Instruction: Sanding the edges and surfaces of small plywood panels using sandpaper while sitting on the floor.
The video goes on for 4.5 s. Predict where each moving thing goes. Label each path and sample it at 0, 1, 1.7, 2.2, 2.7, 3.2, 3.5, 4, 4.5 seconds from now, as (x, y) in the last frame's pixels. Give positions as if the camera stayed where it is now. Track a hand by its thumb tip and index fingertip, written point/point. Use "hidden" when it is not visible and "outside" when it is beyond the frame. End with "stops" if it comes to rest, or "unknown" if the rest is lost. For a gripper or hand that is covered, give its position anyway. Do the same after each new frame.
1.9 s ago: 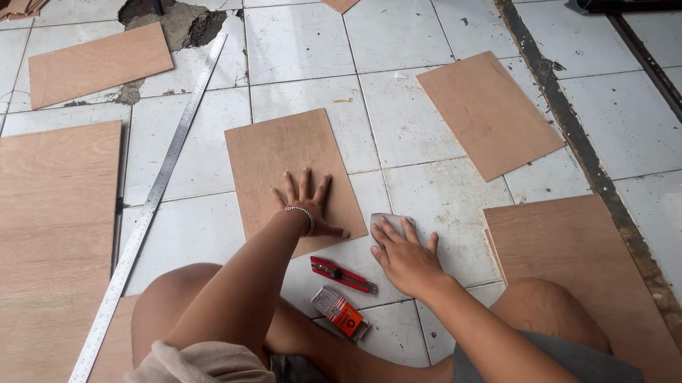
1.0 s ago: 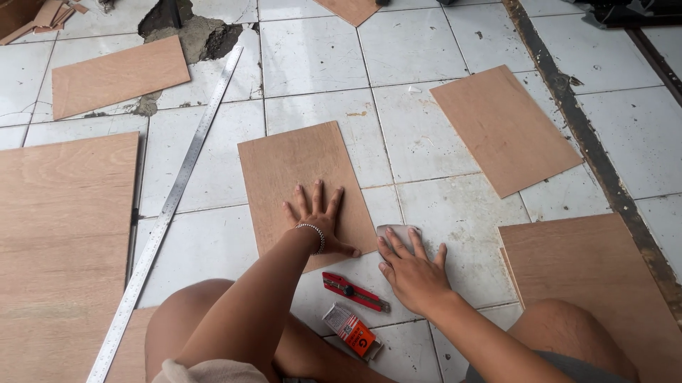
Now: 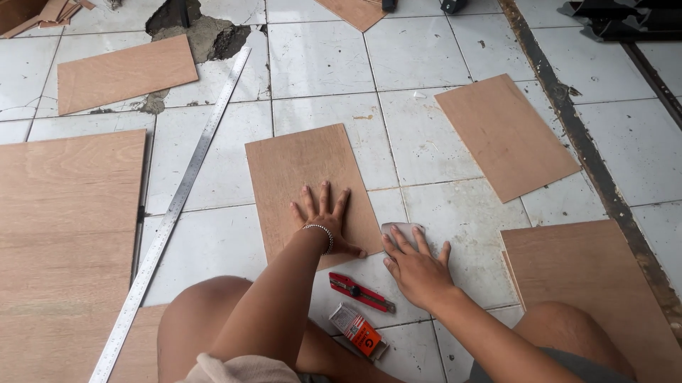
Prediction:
gray sandpaper piece: (404, 236) (390, 227) (350, 119) (391, 233) (349, 119) (390, 236) (371, 173) (357, 142) (376, 189)
small rectangular plywood panel: (312, 197) (311, 193) (314, 179) (310, 190) (312, 176) (310, 190) (312, 185) stops
left hand: (364, 254)/(346, 187) (362, 251)/(346, 185) (360, 234)/(344, 174) (361, 247)/(344, 182) (357, 230)/(341, 172) (360, 250)/(344, 184) (358, 240)/(342, 178) stops
right hand: (389, 259)/(385, 239) (372, 252)/(373, 227) (333, 133)/(336, 120) (382, 259)/(376, 240) (337, 136)/(336, 123) (377, 267)/(375, 239) (354, 191)/(352, 176) (344, 157)/(341, 144) (362, 209)/(360, 190)

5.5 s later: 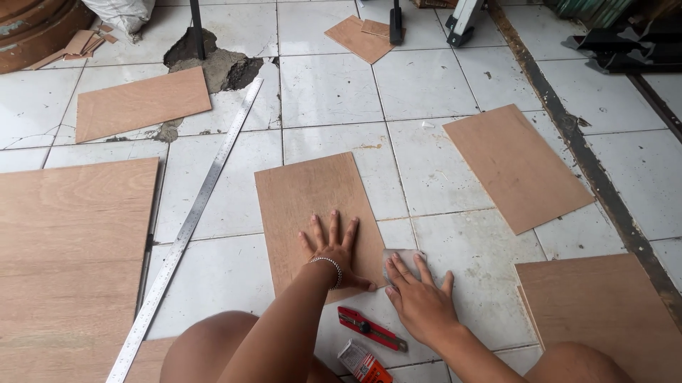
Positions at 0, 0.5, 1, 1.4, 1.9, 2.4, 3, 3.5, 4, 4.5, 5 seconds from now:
gray sandpaper piece: (404, 264) (369, 171) (362, 149) (393, 219) (407, 255) (364, 151) (411, 258) (379, 184) (389, 209) (381, 190) (379, 187)
left hand: (374, 288)/(356, 217) (373, 274)/(353, 211) (372, 271)/(354, 208) (376, 281)/(355, 213) (375, 284)/(357, 216) (373, 268)/(353, 208) (377, 287)/(358, 218) (374, 273)/(357, 208) stops
right hand: (389, 289)/(389, 265) (353, 189)/(356, 170) (346, 160)/(350, 149) (381, 239)/(379, 220) (393, 278)/(391, 256) (349, 163)/(350, 151) (400, 283)/(395, 262) (368, 200)/(365, 187) (378, 230)/(373, 214) (370, 205)/(366, 192) (368, 203)/(363, 190)

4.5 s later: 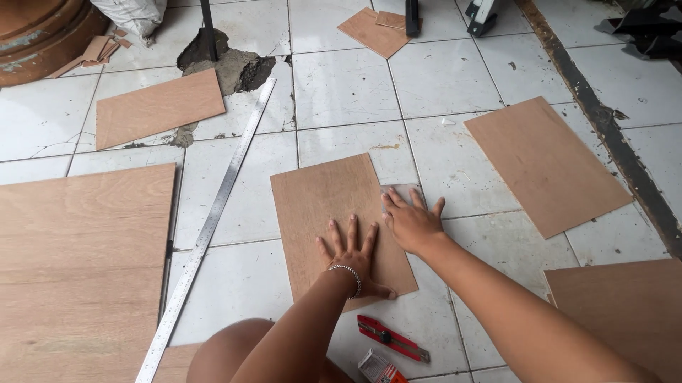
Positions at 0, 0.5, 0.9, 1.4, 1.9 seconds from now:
gray sandpaper piece: (402, 198) (400, 195) (421, 257) (436, 292) (425, 286)
small rectangular plywood panel: (342, 232) (343, 231) (339, 232) (341, 234) (339, 249)
left hand: (393, 295)/(374, 222) (394, 297)/(375, 222) (396, 298)/(376, 222) (396, 301)/(377, 225) (385, 327)/(369, 241)
right hand: (390, 214)/(386, 199) (389, 213)/(383, 197) (407, 287)/(404, 258) (424, 329)/(418, 293) (406, 318)/(408, 283)

